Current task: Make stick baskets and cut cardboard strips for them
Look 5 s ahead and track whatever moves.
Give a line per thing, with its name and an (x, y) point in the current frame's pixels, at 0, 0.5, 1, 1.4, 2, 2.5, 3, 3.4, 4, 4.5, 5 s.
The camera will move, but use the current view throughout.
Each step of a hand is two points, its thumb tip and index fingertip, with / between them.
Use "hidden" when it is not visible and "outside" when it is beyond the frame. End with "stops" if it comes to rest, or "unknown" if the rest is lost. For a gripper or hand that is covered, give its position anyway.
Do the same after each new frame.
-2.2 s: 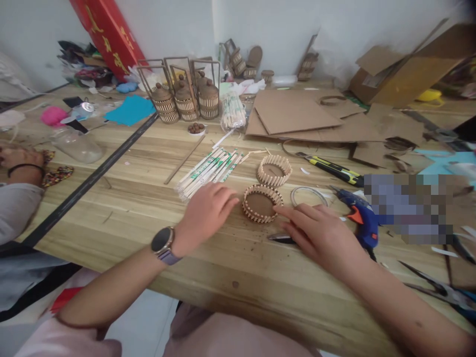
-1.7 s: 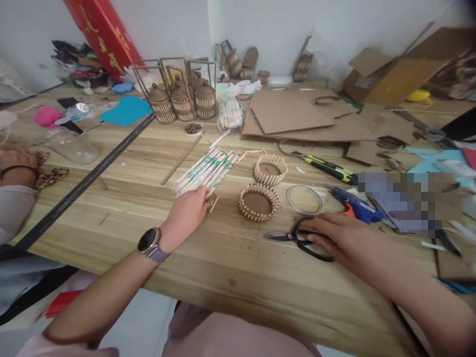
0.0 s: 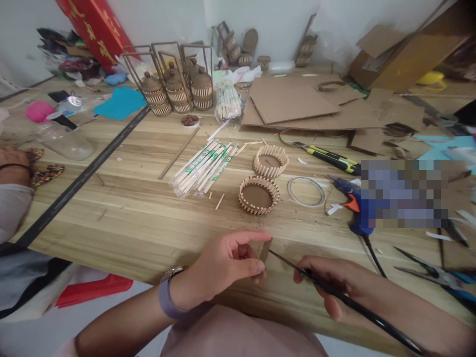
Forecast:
black-handled scissors: (331, 290) (324, 287) (320, 285) (300, 264) (295, 257) stops
short brown cardboard piece: (265, 253) (265, 258) (265, 259) (242, 239) (212, 213) stops
tiny narrow cardboard strip: hidden hidden hidden hidden (287, 247) (289, 238) (282, 236) (279, 233) (282, 226) (282, 229) (282, 231)
thin roll of white double-sided tape: (306, 191) (306, 191) (306, 191) (306, 191) (306, 191) (306, 191) (304, 192) (296, 199) (299, 244) (298, 245) (299, 248)
left hand: (268, 268)/(272, 239) (272, 272)/(277, 242) (270, 274)/(276, 243) (242, 241)/(250, 221) (292, 262)/(298, 255) (289, 236)/(288, 245) (284, 237)/(280, 240) (280, 235)/(280, 235) (278, 224)/(280, 227) (284, 227)/(285, 231) (285, 232)/(288, 237)
right hand: (308, 301)/(296, 284) (302, 294)/(292, 291) (294, 299)/(292, 293) (301, 269)/(281, 249) (297, 254)/(284, 251) (299, 217)/(297, 215) (308, 205)/(299, 201) (305, 212)/(299, 211) (292, 230)/(288, 239) (290, 230)/(287, 238) (291, 230)/(289, 241)

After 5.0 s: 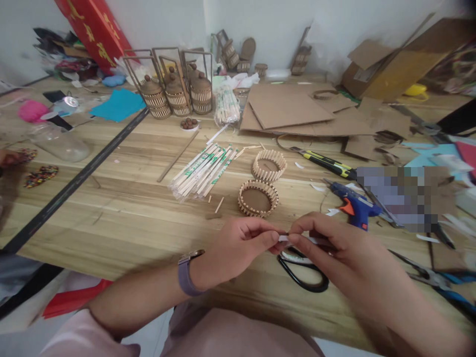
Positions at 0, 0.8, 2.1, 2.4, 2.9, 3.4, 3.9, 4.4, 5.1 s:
tiny narrow cardboard strip: (283, 234) (284, 237) (277, 229) (275, 230) (265, 213) (271, 220) (274, 229) (273, 228) (273, 240)
thin roll of white double-sided tape: (301, 251) (304, 255) (303, 245) (302, 240) (296, 244) (298, 246) (297, 246) (303, 246) (303, 232)
left hand: (286, 236)/(289, 240) (285, 238)/(288, 241) (273, 231)/(274, 236) (267, 228)/(268, 230) (259, 216)/(260, 209) (268, 221)/(272, 217) (274, 229)/(270, 233) (270, 227)/(267, 235) (272, 239)/(274, 246)
right hand: (291, 234)/(289, 245) (293, 237)/(292, 245) (291, 230)/(283, 234) (287, 229)/(280, 234) (274, 216)/(272, 221) (279, 221)/(277, 229) (285, 228)/(273, 233) (297, 237)/(278, 210) (305, 242)/(284, 218)

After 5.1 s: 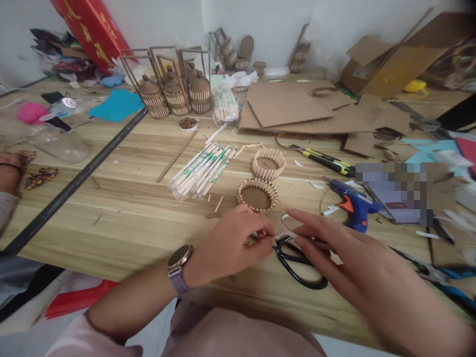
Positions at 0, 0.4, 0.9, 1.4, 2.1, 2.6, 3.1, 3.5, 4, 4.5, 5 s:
tiny narrow cardboard strip: (272, 238) (271, 236) (269, 235) (255, 201) (271, 226) (272, 218) (268, 227) (267, 228) (266, 231) stops
thin roll of white double-sided tape: (302, 229) (302, 229) (308, 231) (305, 210) (303, 190) stops
left hand: (271, 238)/(273, 244) (267, 238)/(271, 242) (266, 235)/(268, 239) (253, 199)/(253, 204) (273, 226)/(272, 212) (267, 225)/(264, 220) (268, 229)/(264, 234) (264, 228)/(260, 230) (264, 230)/(262, 233) (264, 234)/(263, 238) (263, 234)/(263, 239)
right hand: (304, 239)/(283, 216) (304, 245)/(283, 228) (305, 257)/(288, 234) unknown

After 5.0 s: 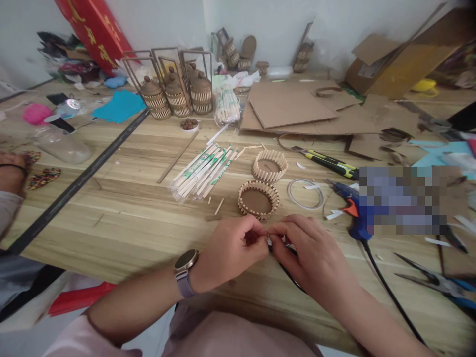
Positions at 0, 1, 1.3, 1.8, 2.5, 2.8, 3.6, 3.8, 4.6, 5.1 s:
tiny narrow cardboard strip: (269, 239) (266, 232) (264, 224) (261, 225) (261, 219) (263, 220) (264, 219) (264, 219) (265, 216) (264, 214)
small white tape backing paper: hidden (280, 230) (286, 213) stops
left hand: (263, 239)/(263, 244) (265, 234)/(261, 233) (260, 223)/(256, 224) (263, 225)/(256, 228) (251, 217)/(256, 213) (257, 219)/(260, 211) (257, 215)/(261, 213) stops
right hand: (273, 233)/(269, 237) (291, 226)/(289, 236) (327, 211)/(327, 212) (284, 241)/(276, 242) (273, 220)/(271, 225) (272, 220)/(270, 224) (270, 220)/(268, 224) (270, 219)/(268, 223) (271, 214)/(272, 221) (272, 213)/(265, 209)

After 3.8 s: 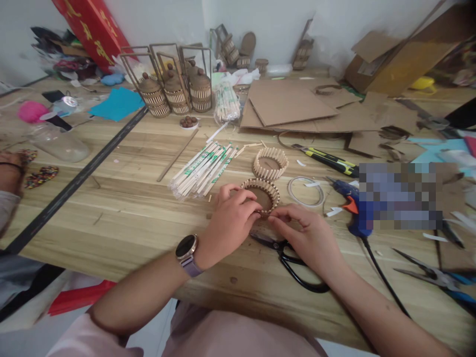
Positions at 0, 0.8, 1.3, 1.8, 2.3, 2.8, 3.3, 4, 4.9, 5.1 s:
round stick basket with dark cardboard base: (260, 197) (260, 197) (259, 197) (260, 198) (260, 200) (261, 200) (260, 200) (266, 202) (269, 209) (269, 209)
round pale stick basket: (271, 163) (271, 163) (271, 163) (271, 163) (271, 163) (271, 163) (268, 164) (258, 156) stops
left hand: (258, 212)/(261, 212) (258, 209)/(262, 214) (256, 210)/(261, 213) (258, 210)/(263, 212) (260, 211)/(262, 216) (257, 211)/(262, 216) (259, 213)/(260, 215) (256, 161)/(256, 164) (271, 197)/(266, 209) unknown
right hand: (271, 217)/(269, 220) (272, 211)/(272, 218) (273, 210)/(266, 206) (271, 211)/(266, 210) (269, 212)/(266, 214) (276, 209)/(266, 210) (277, 171)/(272, 169) (276, 218)/(271, 219) (294, 214)/(280, 214) (294, 213)/(280, 214)

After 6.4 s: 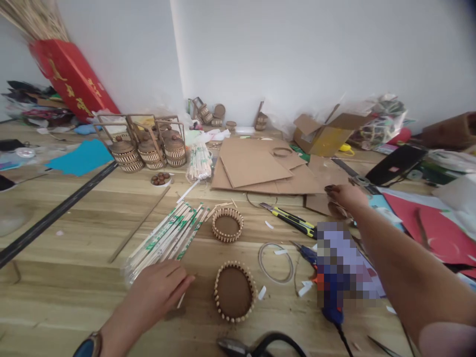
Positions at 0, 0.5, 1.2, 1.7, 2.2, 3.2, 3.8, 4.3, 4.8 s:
round stick basket with dark cardboard base: (235, 292) (236, 290) (233, 265) (234, 268) (234, 268) (237, 281) (236, 281) (234, 276) (234, 267)
long curved cardboard strip: hidden (356, 183) (322, 191) (252, 243) (232, 239) (237, 253) (236, 257) (235, 252) (236, 241)
flat cardboard offcut: (324, 196) (347, 188) (315, 197) stops
left hand: (189, 272)/(181, 287) (216, 303)/(217, 303) (222, 289)/(226, 287) (228, 279)/(221, 244) (205, 248)/(207, 249) (216, 281)/(228, 264) (225, 302)/(224, 295) (229, 296)/(215, 289) (217, 275)/(224, 272)
right hand: (328, 191)/(329, 188) (358, 179)/(362, 184) (328, 225)/(329, 234) (282, 257)/(282, 264) (252, 241)/(255, 244) (256, 270)/(244, 256) (255, 297)/(242, 281) (251, 293)/(245, 286) (255, 277)/(244, 271)

